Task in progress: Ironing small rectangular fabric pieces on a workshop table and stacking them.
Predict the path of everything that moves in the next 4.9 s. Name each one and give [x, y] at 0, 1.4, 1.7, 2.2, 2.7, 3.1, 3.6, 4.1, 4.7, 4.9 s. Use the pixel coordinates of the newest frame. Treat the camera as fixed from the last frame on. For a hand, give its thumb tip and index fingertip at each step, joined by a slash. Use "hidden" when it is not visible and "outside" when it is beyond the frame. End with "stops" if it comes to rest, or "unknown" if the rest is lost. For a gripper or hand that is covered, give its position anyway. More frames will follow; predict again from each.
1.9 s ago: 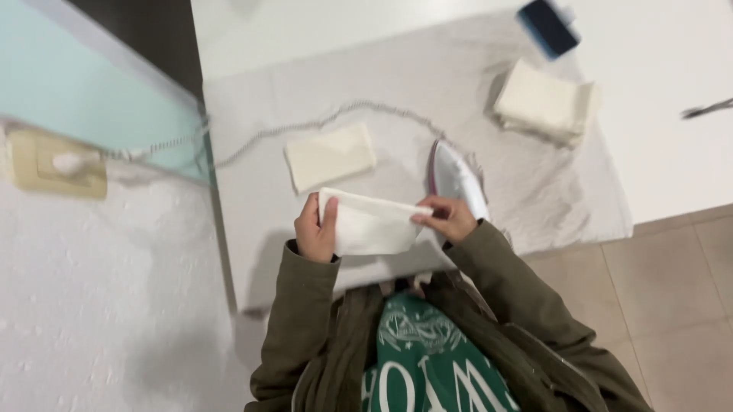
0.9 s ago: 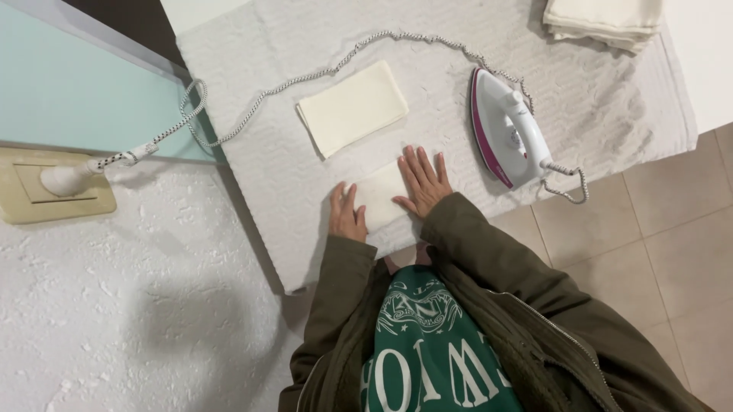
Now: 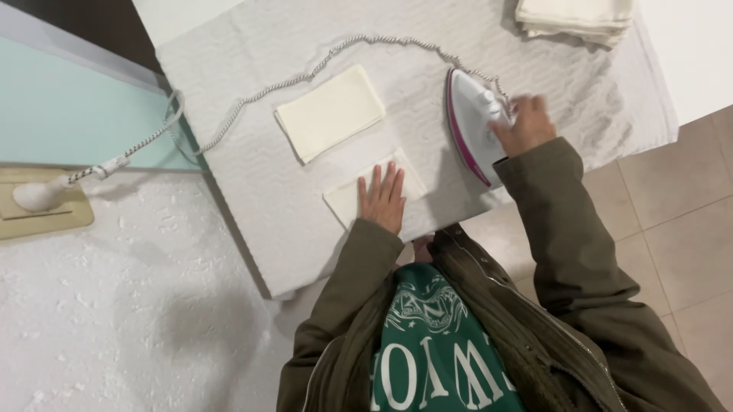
white and magenta corded iron: [480, 128] [413, 184] [403, 189] [385, 193] [382, 203] [376, 198] [378, 205] [369, 197] stops
left hand: [401, 202]/[398, 173] [366, 219]/[352, 193] [355, 219]/[340, 197] [377, 227]/[366, 227] [343, 220]/[334, 207] [353, 220]/[337, 197] stops
right hand: [499, 117]/[521, 89] [410, 179]/[429, 175] [401, 188]/[416, 181] [385, 197]/[406, 190] [377, 203]/[397, 192] [375, 202]/[394, 191] [378, 205]/[397, 193] [371, 197]/[393, 192] [374, 198]/[397, 191] [379, 201]/[399, 193]

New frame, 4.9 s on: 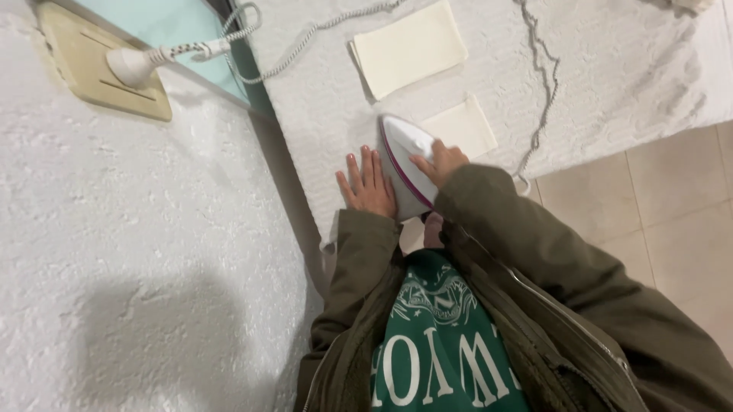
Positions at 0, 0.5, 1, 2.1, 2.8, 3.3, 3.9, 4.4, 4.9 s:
white and magenta corded iron: [412, 158] [418, 165] [413, 160] [416, 165] [413, 155] [420, 155] [429, 156] [432, 147] [436, 136]
left hand: [386, 180]/[374, 153] [386, 181]/[372, 153] [387, 181]/[372, 154] [385, 182]/[371, 154] [386, 182]/[372, 154] [384, 182]/[369, 153] [402, 164]/[391, 135] stops
right hand: [414, 162]/[434, 158] [415, 165]/[437, 158] [413, 158]/[435, 157] [415, 164]/[438, 156] [415, 158]/[436, 155] [419, 153]/[441, 152] [428, 150]/[451, 147] [430, 141]/[451, 143] [437, 134]/[457, 138]

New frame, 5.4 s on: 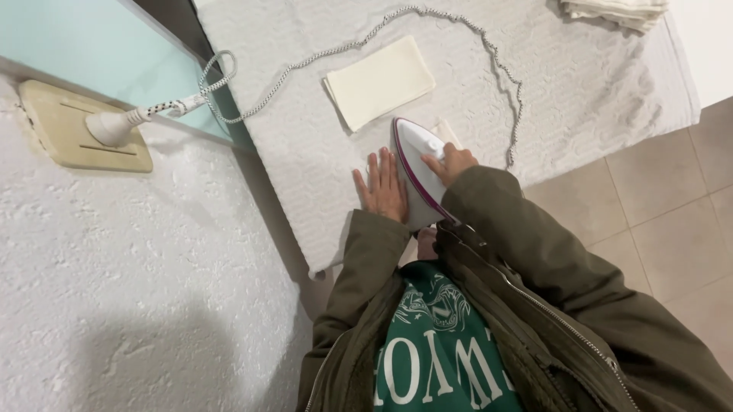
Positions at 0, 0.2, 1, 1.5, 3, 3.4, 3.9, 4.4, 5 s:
white and magenta corded iron: [425, 166] [429, 165] [431, 162] [437, 148] [457, 155] [482, 140] [392, 164] [392, 178] [391, 176]
left hand: [401, 180]/[390, 154] [402, 181]/[389, 154] [401, 181]/[389, 152] [401, 181]/[389, 153] [403, 183]/[391, 155] [397, 191]/[382, 163] [354, 206]/[332, 185] [355, 207]/[344, 182] [356, 208]/[344, 182]
right hand: [423, 160]/[445, 159] [426, 158]/[446, 160] [432, 153]/[453, 155] [436, 148]/[457, 152] [456, 143]/[478, 147] [481, 133]/[497, 144] [388, 165]/[410, 162] [388, 177]/[411, 170] [387, 176]/[410, 171]

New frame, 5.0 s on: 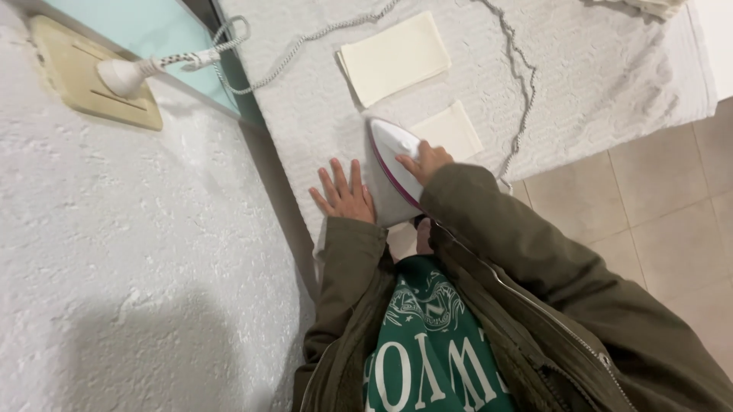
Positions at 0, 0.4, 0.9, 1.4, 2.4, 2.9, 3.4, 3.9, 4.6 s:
white and magenta corded iron: [401, 159] [406, 157] [411, 150] [428, 148] [452, 135] [450, 130] [478, 119] [522, 103] [522, 103]
left hand: [365, 189]/[355, 161] [363, 187]/[353, 161] [390, 172]/[378, 144] [391, 170]/[377, 142] [391, 169]/[378, 141] [391, 170]/[378, 141] [390, 169]/[377, 139] [388, 155]/[382, 150] [389, 193]/[398, 187]
right hand: [397, 158]/[421, 155] [402, 157]/[425, 154] [408, 145]/[432, 149] [427, 143]/[448, 147] [453, 122]/[474, 128] [451, 117]/[471, 126] [478, 103]/[499, 111] [443, 120]/[429, 103] [478, 148]/[469, 145]

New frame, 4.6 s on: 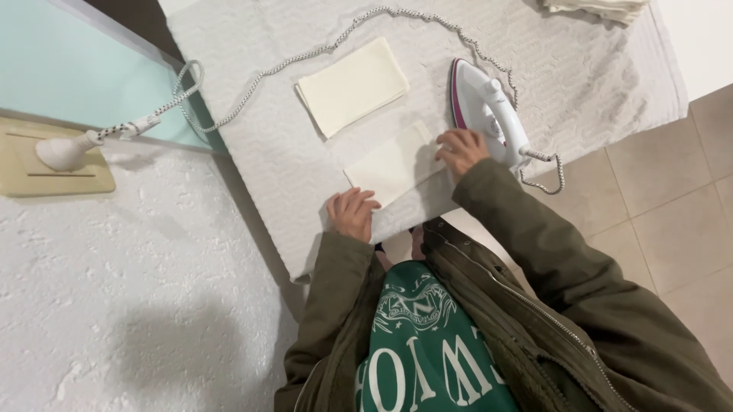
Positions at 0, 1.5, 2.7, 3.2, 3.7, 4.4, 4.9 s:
white and magenta corded iron: [487, 116] [439, 148] [399, 161] [373, 164] [368, 166] [377, 179] [374, 177]
left hand: [367, 211]/[374, 205] [371, 201]/[363, 178] [347, 200]/[334, 177] stops
right hand: [450, 160]/[441, 158] [437, 142]/[459, 143] [396, 163]/[419, 162] [374, 171]/[398, 167] [368, 175]/[391, 168] [374, 182]/[398, 173] [373, 181]/[396, 174]

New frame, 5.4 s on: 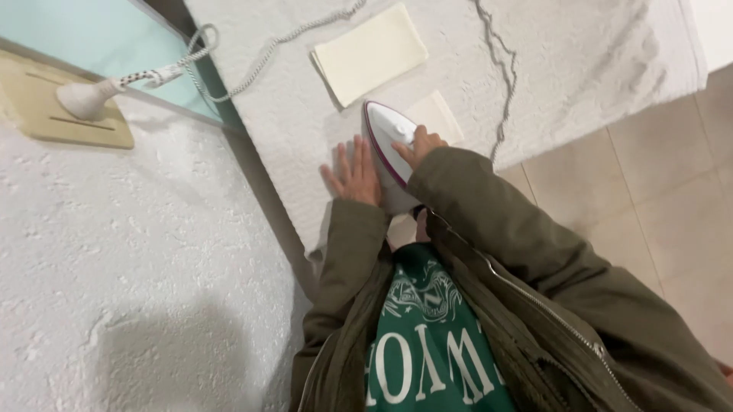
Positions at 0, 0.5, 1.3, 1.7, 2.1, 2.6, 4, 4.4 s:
cream rectangular fabric piece: [412, 136] [412, 136] [412, 136] [412, 136] [410, 151] [374, 180] [374, 51] [374, 51]
white and magenta corded iron: [395, 142] [418, 131] [446, 128] [457, 142] [506, 110] [505, 122] stops
left hand: [374, 173]/[364, 145] [380, 170]/[370, 142] [380, 167]/[370, 140] [379, 168]/[368, 140] [373, 163]/[354, 143] [342, 174]/[336, 168] [311, 92]/[292, 78] [358, 91]/[344, 69]
right hand: [396, 151]/[421, 148] [417, 133]/[442, 136] [446, 127]/[468, 134] [457, 132]/[482, 133] [505, 103]/[535, 95] [400, 159]/[396, 134] outside outside

